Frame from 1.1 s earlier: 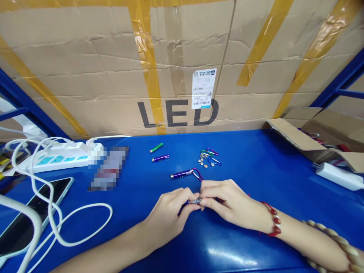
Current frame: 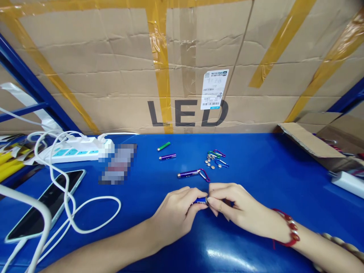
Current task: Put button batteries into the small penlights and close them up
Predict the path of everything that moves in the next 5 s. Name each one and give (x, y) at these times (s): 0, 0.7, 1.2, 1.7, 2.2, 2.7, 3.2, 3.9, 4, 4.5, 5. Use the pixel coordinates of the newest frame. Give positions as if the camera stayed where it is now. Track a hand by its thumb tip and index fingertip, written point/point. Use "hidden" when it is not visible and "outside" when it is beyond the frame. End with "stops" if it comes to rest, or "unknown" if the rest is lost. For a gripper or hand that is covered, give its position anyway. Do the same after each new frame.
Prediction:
blue penlight: (199, 201) (195, 194) (194, 190) (193, 192) (195, 193) (196, 195) (199, 199) (206, 207) (206, 207) (200, 196) (194, 190)
silver end cap: (207, 201) (205, 192) (205, 186) (206, 189) (208, 190) (207, 193) (210, 198) (212, 206) (212, 206) (207, 195) (204, 187)
left hand: (203, 203)/(208, 200) (201, 193)/(207, 192) (201, 189)/(206, 188) (203, 190)/(207, 190) (205, 192)/(208, 191) (204, 193)/(208, 193) (204, 198)/(211, 198) (203, 208)/(212, 209) (203, 208)/(210, 210) (199, 195)/(206, 200) (202, 189)/(206, 192)
right hand: (207, 201)/(217, 217) (208, 193)/(210, 198) (211, 192)/(206, 181) (212, 193)/(202, 185) (212, 195)/(209, 189) (211, 194)/(208, 193) (210, 196)/(212, 196) (207, 211)/(215, 205) (207, 211)/(215, 206) (211, 200)/(210, 196) (219, 189)/(206, 189)

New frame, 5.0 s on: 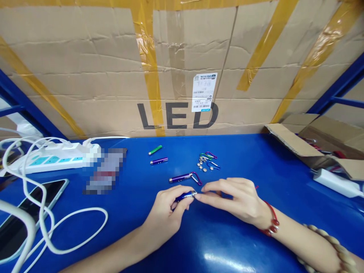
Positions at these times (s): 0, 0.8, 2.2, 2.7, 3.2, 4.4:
blue penlight: (185, 196) (189, 207) (187, 204) (187, 204) (176, 181) (174, 194)
silver end cap: (195, 193) (201, 206) (197, 203) (199, 200) (181, 180) (176, 184)
blue carabiner clip: (214, 165) (214, 165) (214, 165) (214, 165) (212, 164) (193, 196)
left hand: (193, 195)/(197, 197) (194, 207)/(200, 213) (192, 205)/(191, 207) (196, 203)/(197, 205) (184, 182)/(182, 182) (189, 189)/(179, 194)
right hand: (209, 195)/(197, 195) (206, 202)/(205, 205) (197, 207)/(204, 210) (197, 202)/(208, 205) (217, 165)/(215, 164) (198, 196)/(191, 195)

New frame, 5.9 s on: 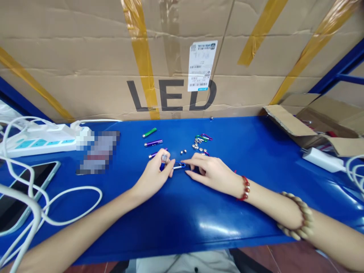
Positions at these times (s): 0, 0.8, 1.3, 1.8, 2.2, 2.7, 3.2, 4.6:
blue penlight: (163, 162) (169, 165) (172, 167) (172, 169) (171, 170) (172, 168) (168, 167) (175, 175)
blue carabiner clip: (179, 166) (182, 174) stops
left hand: (175, 160)/(169, 164) (180, 167)/(173, 168) (181, 170)/(174, 168) (184, 173)/(175, 170) (183, 173)/(175, 170) (183, 171)/(176, 170) (180, 166)/(173, 165) (180, 175)/(179, 178)
right hand: (188, 172)/(181, 163) outside/(186, 270) unknown

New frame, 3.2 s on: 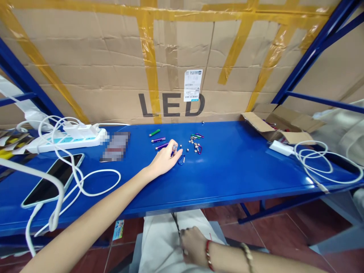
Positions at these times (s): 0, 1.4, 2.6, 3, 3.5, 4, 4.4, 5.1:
blue penlight: (173, 151) (179, 156) (179, 157) (173, 153) (178, 155) (178, 159) (176, 157) (173, 152)
left hand: (182, 150)/(177, 150) (182, 155)/(181, 159) (182, 156)/(182, 159) (179, 149)/(176, 159) (182, 153)/(179, 160) (182, 155)/(179, 161) (180, 154)/(179, 160) (179, 148)/(177, 158)
right hand: (187, 257)/(186, 251) (186, 152)/(181, 149) (185, 151)/(183, 150) (189, 148)/(186, 147) (186, 144)/(186, 145) (182, 150)/(183, 152) (185, 150)/(180, 148) (187, 147)/(181, 148)

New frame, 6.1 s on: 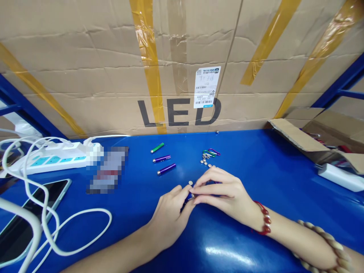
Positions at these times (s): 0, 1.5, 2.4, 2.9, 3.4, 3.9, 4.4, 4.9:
blue penlight: (188, 198) (183, 193) (190, 191) (188, 193) (195, 207) (191, 198) (186, 191) (189, 196)
silver end cap: (217, 133) (212, 138) (196, 189) (195, 191) (201, 206) (198, 197) (194, 188) (196, 196)
left hand: (194, 195)/(188, 209) (189, 190)/(188, 200) (193, 191)/(197, 190) (190, 193)/(195, 193) (196, 203)/(196, 210) (195, 199)/(200, 198) (190, 190)/(195, 195) (192, 196)/(196, 197)
right hand: (197, 199)/(192, 193) (211, 139)/(215, 140) (203, 190)/(201, 188) (199, 198)/(201, 200) (197, 208)/(204, 209) (195, 192)/(206, 212) (202, 189)/(196, 187) (200, 195)/(197, 196)

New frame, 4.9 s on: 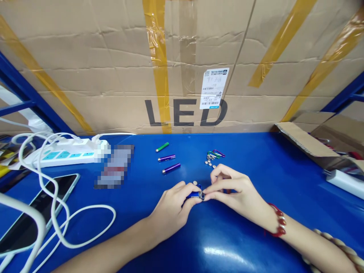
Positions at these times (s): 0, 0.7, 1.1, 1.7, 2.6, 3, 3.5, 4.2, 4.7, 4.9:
left hand: (197, 195)/(201, 197) (199, 199)/(197, 202) (198, 199)/(205, 194) (195, 188)/(199, 192) (197, 198)/(200, 198) (196, 196)/(200, 200) (197, 197)/(206, 192) (199, 197)/(204, 197) (197, 200)/(200, 204) (197, 200)/(201, 201)
right hand: (206, 195)/(203, 195) (203, 202)/(208, 205) (202, 199)/(210, 206) (209, 193)/(203, 190) (204, 195)/(205, 195) (203, 195)/(206, 196) (203, 197)/(206, 197) (212, 194)/(206, 194) (205, 199)/(207, 199) (203, 201)/(207, 199)

